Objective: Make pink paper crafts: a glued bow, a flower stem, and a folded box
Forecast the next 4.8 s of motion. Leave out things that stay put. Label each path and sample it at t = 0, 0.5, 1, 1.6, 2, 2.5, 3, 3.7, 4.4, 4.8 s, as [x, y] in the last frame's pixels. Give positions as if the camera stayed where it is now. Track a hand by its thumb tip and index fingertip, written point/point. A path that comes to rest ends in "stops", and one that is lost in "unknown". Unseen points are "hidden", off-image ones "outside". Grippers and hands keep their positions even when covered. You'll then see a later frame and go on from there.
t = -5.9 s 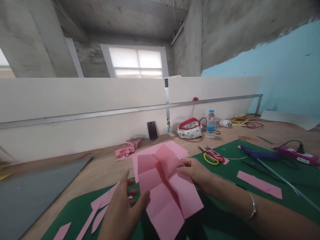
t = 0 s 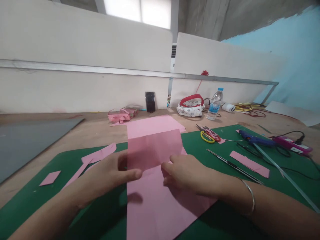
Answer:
creased pink paper sheet: [158, 185] [157, 183] [157, 181] [158, 179] [158, 180] [157, 179] [157, 178] [159, 177] [154, 176] [146, 181]
left hand: [144, 172]/[144, 166] [138, 176]/[133, 178] [142, 181]/[134, 180] [141, 184]/[139, 178] [141, 184]/[138, 179] [142, 183]/[138, 182] [141, 183]/[137, 181] [139, 172]/[133, 176] [136, 168]/[137, 156] [139, 157]/[138, 154]
right hand: [165, 181]/[170, 175] [177, 238]/[170, 209] [183, 213]/[184, 219] [188, 201]/[182, 199] [195, 201]/[193, 205] [191, 207]/[190, 210] [189, 205]/[188, 208] [174, 150]/[173, 145] [170, 154]/[167, 146] [168, 148]/[163, 147]

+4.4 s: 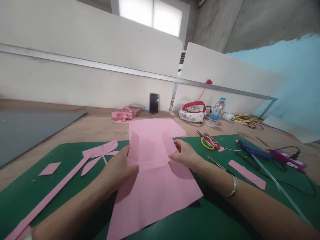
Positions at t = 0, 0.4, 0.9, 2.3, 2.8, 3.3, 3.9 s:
creased pink paper sheet: [154, 177] [146, 181] [132, 198] [136, 200] [152, 162] [150, 152] [150, 159]
left hand: [138, 167]/[139, 155] [142, 156]/[140, 153] [132, 168]/[144, 148] [130, 142]/[129, 150] unknown
right hand: [171, 157]/[169, 148] [171, 150]/[165, 149] [161, 174]/[167, 176] [163, 190]/[161, 186] [175, 158]/[163, 150] [177, 152]/[167, 138] [171, 153]/[172, 129]

